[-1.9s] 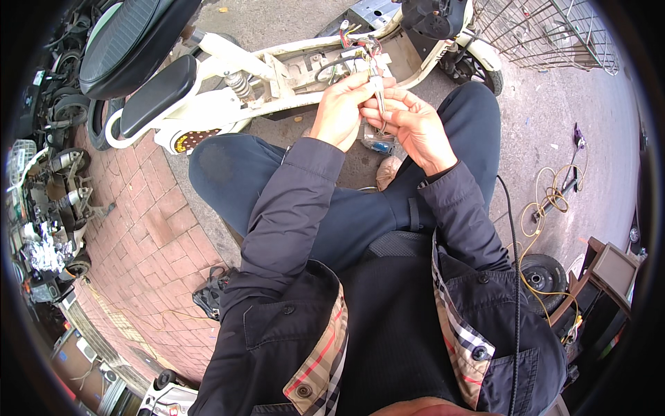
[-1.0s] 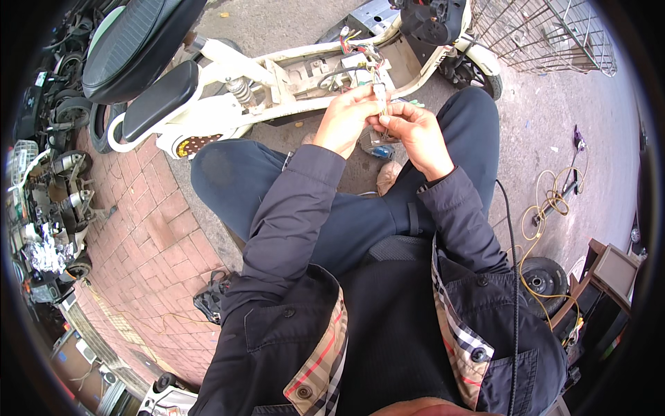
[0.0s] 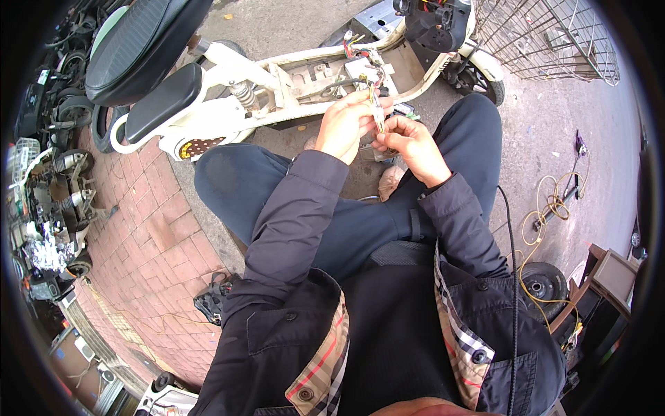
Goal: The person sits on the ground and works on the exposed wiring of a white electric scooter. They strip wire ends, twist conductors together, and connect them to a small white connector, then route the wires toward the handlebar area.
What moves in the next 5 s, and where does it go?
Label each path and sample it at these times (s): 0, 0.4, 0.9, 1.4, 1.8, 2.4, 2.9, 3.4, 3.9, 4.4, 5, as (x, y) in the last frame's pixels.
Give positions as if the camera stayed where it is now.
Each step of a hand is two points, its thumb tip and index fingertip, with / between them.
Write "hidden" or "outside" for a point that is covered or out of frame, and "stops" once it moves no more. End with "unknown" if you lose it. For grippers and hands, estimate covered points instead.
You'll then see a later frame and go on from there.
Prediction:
right hand: (381, 135)/(377, 133) (384, 124)/(377, 125) (388, 119)/(379, 123) (387, 119)/(379, 125) (387, 118)/(377, 125) (385, 120)/(375, 125) (381, 124)/(372, 128) (385, 120)/(377, 131) (379, 113)/(372, 127) (387, 113)/(375, 123) (384, 126)/(380, 124)

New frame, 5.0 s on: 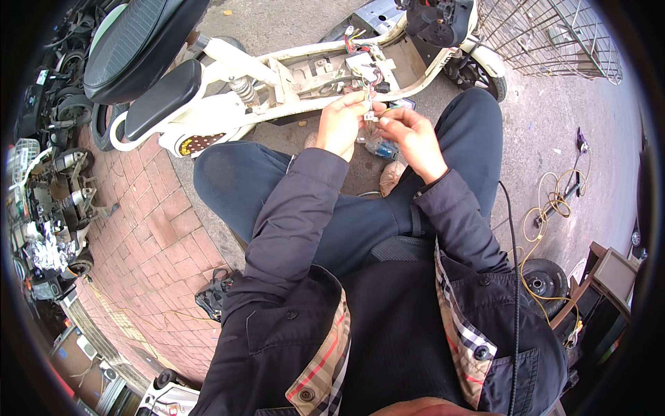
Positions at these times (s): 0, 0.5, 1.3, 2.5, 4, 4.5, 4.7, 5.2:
multicolored wire bundle with white connectors: (370, 112) (370, 115) (373, 115) (307, 55) (335, 70) (326, 72) (336, 70) (336, 75)
silver finned controller box with colored leads: (361, 64) (361, 64) (361, 64) (364, 65) (401, 94) (386, 126) (386, 121) (377, 144)
left hand: (365, 101)/(374, 91) (368, 118)/(378, 109) (367, 122)/(371, 115) (294, 53)/(288, 40) (326, 86)/(322, 71) (349, 83)/(351, 66) (330, 67)/(336, 61) (326, 64)/(341, 77)
right hand: (386, 121)/(381, 119) (382, 97)/(378, 106) (387, 102)/(379, 104) (389, 68)/(390, 64) (407, 119)/(419, 97) (396, 146)/(401, 118) (392, 142)/(399, 117) (386, 154)/(381, 121)

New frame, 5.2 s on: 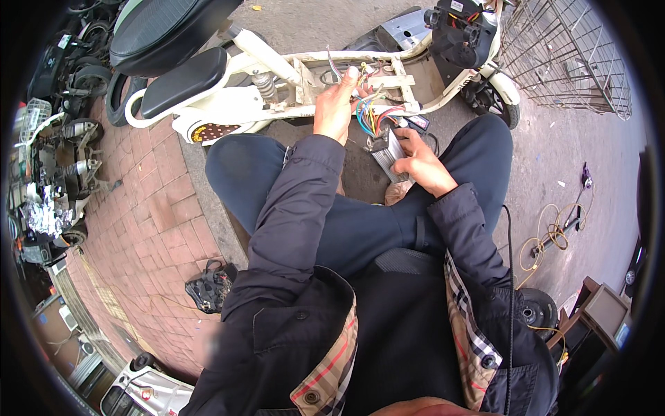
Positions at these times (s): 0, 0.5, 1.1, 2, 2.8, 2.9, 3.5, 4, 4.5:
multicolored wire bundle with white connectors: (359, 83) (370, 102) (384, 110) (392, 115) (369, 91) (369, 90) (372, 98) (372, 103) (366, 86)
silver finned controller box with colored leads: (390, 156) (395, 188) (374, 160) (383, 151) (396, 163) (394, 162) (383, 153) (383, 149) (392, 152)
left hand: (351, 71)/(363, 86) (384, 116)/(371, 134) (385, 130)/(379, 130) (378, 127)/(388, 129) (363, 104)/(359, 86) (363, 104)/(359, 86) (368, 108)/(367, 104) (366, 103)/(369, 104) (357, 92)/(360, 92)
right hand: (396, 167)/(395, 134) (386, 192)/(393, 194) (398, 97)/(397, 105) (400, 103)/(391, 106) (396, 124)/(391, 120) (390, 124)/(385, 118) (377, 101)/(374, 103) (377, 101)/(379, 107) (397, 105)/(391, 103)

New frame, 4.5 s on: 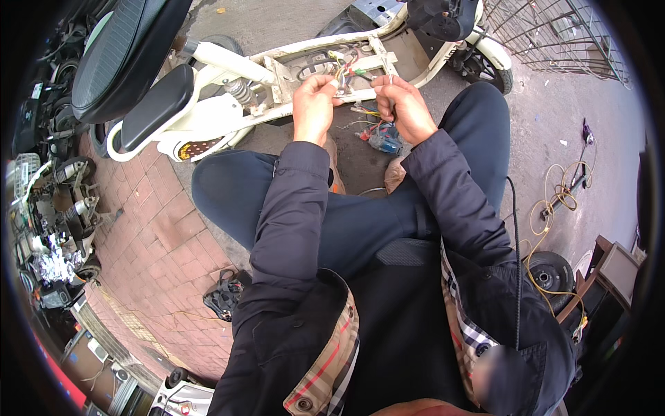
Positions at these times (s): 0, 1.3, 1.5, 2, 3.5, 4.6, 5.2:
multicolored wire bundle with white connectors: (343, 75) (340, 73) (340, 73) (340, 73) (347, 83) (337, 87) (335, 87)
silver finned controller box with colored leads: (382, 139) (361, 151) (347, 153) (333, 162) (341, 139) (338, 134) (334, 136)
left hand: (335, 82)/(339, 81) (361, 127)/(365, 120) (331, 112)/(338, 106) (302, 108)/(316, 108) (342, 99)/(345, 97) (331, 83)/(331, 83) (329, 82)/(332, 82)
right hand: (380, 89)/(373, 87) (372, 150)/(371, 138) (377, 150)/(374, 145) (365, 91)/(362, 85) (353, 68)/(350, 73) (348, 100)/(345, 96) (348, 101)/(345, 99)

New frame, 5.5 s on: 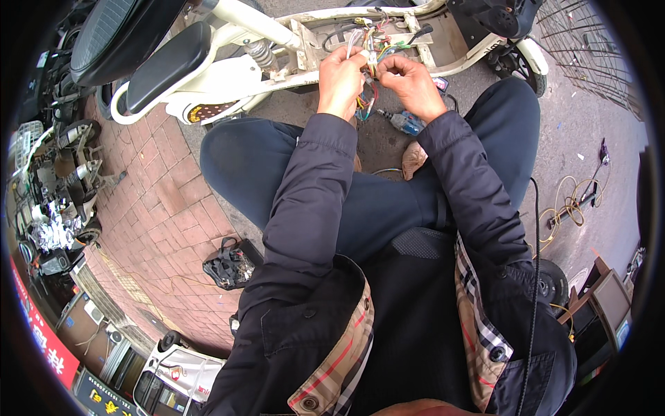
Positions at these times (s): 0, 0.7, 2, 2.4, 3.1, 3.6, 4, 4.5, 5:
multicolored wire bundle with white connectors: (370, 59) (374, 59) (385, 60) (385, 58) (385, 65) (386, 57) (378, 53) stops
left hand: (365, 54)/(363, 50) (367, 58)/(368, 54) (380, 67)/(380, 64) (380, 66)/(380, 65) (378, 61)/(380, 59) (379, 61)/(380, 64) (373, 54)/(373, 57) stops
right hand: (382, 78)/(379, 75) (385, 59)/(380, 60) (391, 63)/(385, 66) (390, 62)/(385, 65) (399, 59)/(388, 61) (400, 42)/(391, 48) (387, 37)/(378, 44) stops

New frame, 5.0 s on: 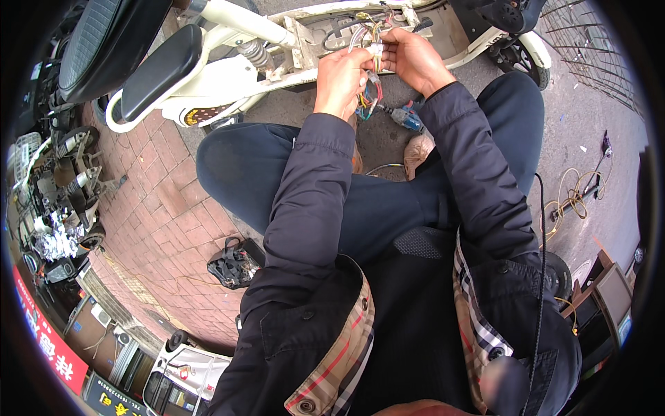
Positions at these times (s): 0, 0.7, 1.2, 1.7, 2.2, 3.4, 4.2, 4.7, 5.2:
multicolored wire bundle with white connectors: (375, 50) (373, 51) (375, 49) (378, 51) (377, 52) (409, 50) hidden hidden hidden
silver finned controller box with colored leads: (366, 107) (365, 107) (365, 107) (365, 106) (367, 109) (457, 95) (553, 3) (569, 4) hidden
black headlight housing with wires: (502, 12) (502, 12) (502, 12) (502, 12) (502, 12) outside (600, 134) (602, 106) (603, 72)
right hand: (386, 33)/(376, 39) (382, 61)/(378, 55) (388, 41)/(380, 40) (387, 36)/(383, 42) (384, 43)/(383, 45) unknown

